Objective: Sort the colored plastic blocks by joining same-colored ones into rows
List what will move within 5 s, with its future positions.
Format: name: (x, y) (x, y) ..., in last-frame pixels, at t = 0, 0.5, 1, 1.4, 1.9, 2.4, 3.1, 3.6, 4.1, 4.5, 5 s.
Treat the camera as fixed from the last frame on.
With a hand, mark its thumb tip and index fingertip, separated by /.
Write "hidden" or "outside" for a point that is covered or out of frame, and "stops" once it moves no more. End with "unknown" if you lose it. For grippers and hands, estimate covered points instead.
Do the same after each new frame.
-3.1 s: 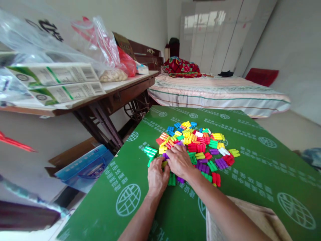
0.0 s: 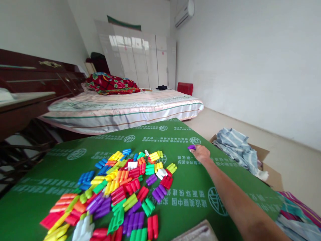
purple plastic block: (135, 220) (135, 220) (135, 220) (135, 220) (135, 220) (131, 230) outside outside outside (129, 234) (179, 185)
right hand: (191, 150)/(194, 150) (192, 148)/(195, 148) (194, 150)/(197, 148) (163, 187)/(161, 188) (143, 210)/(145, 210) (131, 235)/(138, 228) unknown

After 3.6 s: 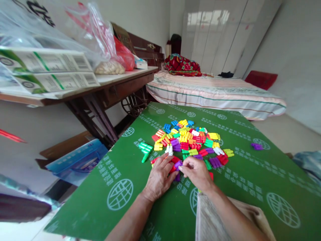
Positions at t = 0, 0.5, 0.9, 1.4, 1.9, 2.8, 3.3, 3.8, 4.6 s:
purple plastic block: (178, 165) (186, 166) (196, 161) (233, 159) (246, 165) (260, 152) (259, 146) (259, 146) (261, 149)
left hand: (176, 172)/(177, 166) (162, 160)/(161, 154) (158, 160)/(158, 153) (169, 165)/(165, 156) (166, 162)/(165, 155) unknown
right hand: (181, 167)/(185, 170) (188, 166)/(191, 169) (196, 161)/(195, 158) (235, 160)/(234, 157) (246, 169)/(245, 166) (257, 154)/(262, 154) (258, 149)/(261, 149) (258, 148)/(262, 149) (260, 150)/(267, 152)

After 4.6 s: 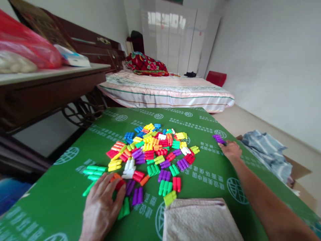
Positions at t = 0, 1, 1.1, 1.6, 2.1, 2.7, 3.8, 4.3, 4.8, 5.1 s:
purple plastic block: hidden hidden hidden (136, 155) (147, 158) (156, 142) (225, 148) (224, 141) (223, 143) (222, 146)
right hand: (220, 143)/(226, 143) (142, 182)/(143, 181) (144, 171)/(143, 167) (147, 163)/(147, 162) (153, 153)/(153, 151) (161, 142)/(160, 141) (222, 150)/(223, 148) (222, 145)/(223, 144) (222, 145)/(224, 145) (216, 146)/(217, 144)

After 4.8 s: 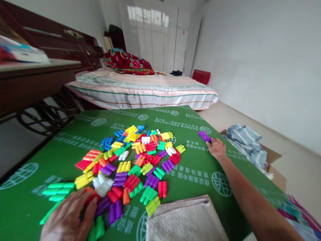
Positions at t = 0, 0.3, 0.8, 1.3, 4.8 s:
right hand: (209, 142)/(210, 142) (202, 144)/(204, 141) (138, 160)/(139, 161) unknown

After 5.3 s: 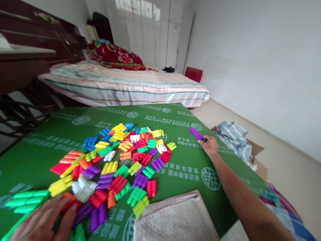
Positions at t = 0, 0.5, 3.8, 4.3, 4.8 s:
purple plastic block: (158, 163) (158, 163) (206, 143) stops
right hand: (199, 140)/(203, 137) (198, 142)/(199, 139) (205, 145)/(207, 145) stops

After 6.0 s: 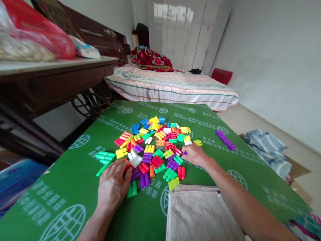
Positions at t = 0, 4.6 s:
purple plastic block: (184, 153) (222, 134)
right hand: (184, 157)/(184, 157) (221, 134)/(226, 134)

